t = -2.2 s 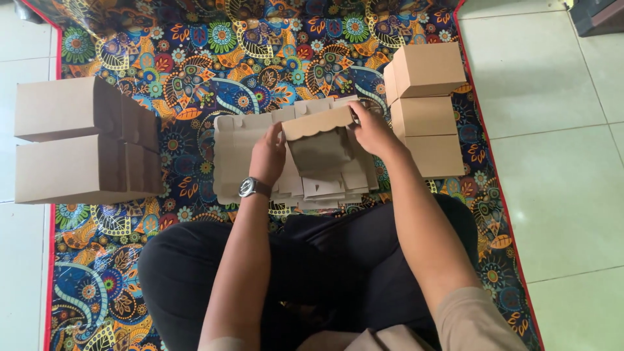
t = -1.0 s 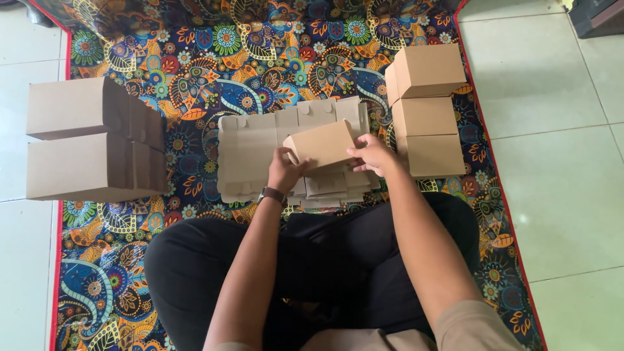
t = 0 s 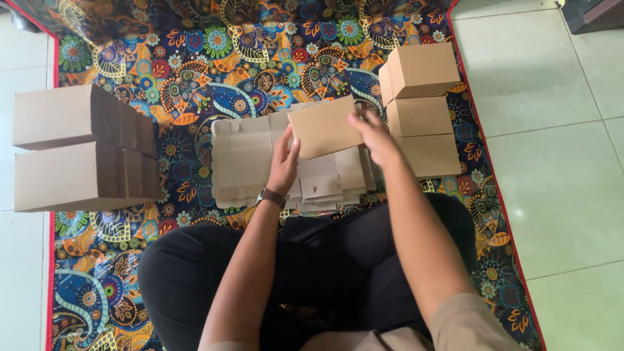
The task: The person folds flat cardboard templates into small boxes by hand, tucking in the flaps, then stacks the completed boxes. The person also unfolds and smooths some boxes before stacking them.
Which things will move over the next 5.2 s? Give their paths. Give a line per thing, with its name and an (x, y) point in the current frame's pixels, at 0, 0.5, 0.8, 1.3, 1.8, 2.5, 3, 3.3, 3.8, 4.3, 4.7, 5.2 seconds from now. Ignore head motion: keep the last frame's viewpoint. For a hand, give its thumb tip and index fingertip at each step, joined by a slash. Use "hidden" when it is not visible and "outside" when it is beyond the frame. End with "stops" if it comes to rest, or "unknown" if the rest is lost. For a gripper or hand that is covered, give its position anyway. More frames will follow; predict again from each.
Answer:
small brown cardboard box: (325, 128) (444, 115) (433, 115) (432, 111) (431, 114) (448, 101) (457, 82) (457, 82) (457, 82) (457, 82) (457, 82) (415, 95)
small brown cardboard box: (430, 156) (430, 156) (430, 156) (430, 156) (430, 156) (430, 156) (430, 157) (458, 167) (469, 90) (452, 98) (454, 97) (442, 110)
left hand: (301, 140)/(293, 125) (324, 170)/(319, 156) (324, 170)/(319, 158) (325, 168)/(318, 160) (326, 167)/(321, 155) (325, 169)/(319, 159) (325, 169)/(319, 159) (324, 169)/(318, 159) (323, 169)/(319, 160) (322, 168)/(318, 161) (332, 149)/(323, 139) (377, 103)/(371, 95)
right hand: (351, 110)/(355, 110) (477, 98)/(478, 109) (468, 99)/(466, 108) (473, 96)/(468, 105) (473, 124)/(479, 131) (467, 114)/(470, 119) (448, 156)/(467, 159) (476, 168)/(490, 169) (497, 93)/(497, 95) (474, 96)/(478, 99) (523, 73)/(508, 83) (495, 96)/(462, 96)

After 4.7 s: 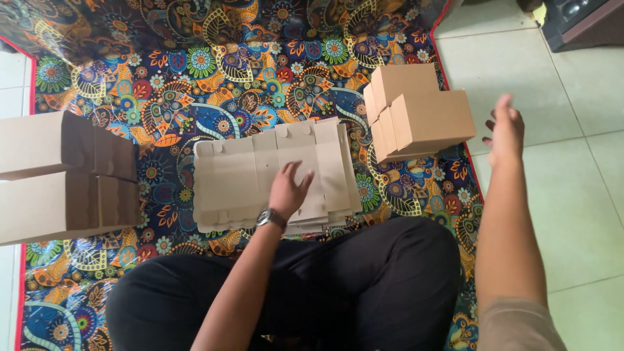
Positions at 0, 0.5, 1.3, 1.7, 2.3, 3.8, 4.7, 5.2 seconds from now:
small brown cardboard box: (391, 131) (384, 143) (392, 158) (394, 157) (391, 166) stops
small brown cardboard box: (434, 119) (423, 133) (432, 153) (438, 152) stops
flat cardboard box template: (271, 174) (271, 174) (271, 174) (271, 174) (271, 174) (266, 180) (247, 159) (252, 160)
left hand: (310, 173)/(302, 162) (357, 124)/(352, 115) (381, 133)/(373, 124) (376, 133)/(369, 127) (275, 231)/(273, 204) (272, 216)/(262, 193) (230, 160)/(227, 159) (214, 162)/(222, 160)
right hand: (502, 98)/(489, 106) (477, 116)/(446, 115) (477, 138)/(446, 132) (487, 139)/(455, 134) (418, 157)/(426, 140) (298, 182)/(305, 183) (306, 166)/(301, 160) (324, 177)/(320, 175)

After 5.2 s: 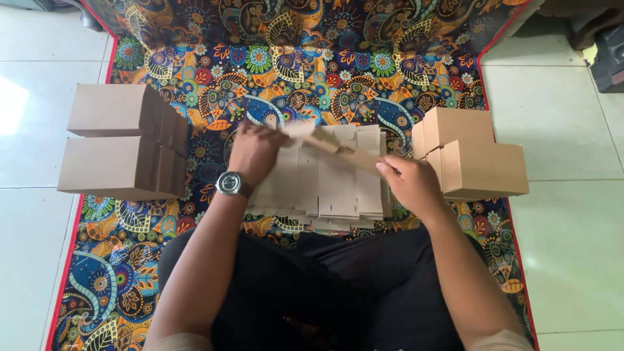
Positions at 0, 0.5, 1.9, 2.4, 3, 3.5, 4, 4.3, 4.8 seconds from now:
left hand: (279, 140)/(286, 139) (295, 150)/(287, 161) (289, 179)/(283, 174) (300, 174)/(297, 179) (322, 208)/(310, 181) (313, 199)/(303, 199) (303, 174)/(298, 166) (310, 180)/(307, 176) (299, 165)/(289, 164)
right hand: (383, 166)/(378, 165) (308, 198)/(307, 194) (331, 194)/(336, 182) (334, 200)/(334, 188) (325, 206)/(333, 184) (341, 186)/(339, 188) (340, 173)/(348, 163) (323, 175)/(334, 166) (340, 174)/(342, 163)

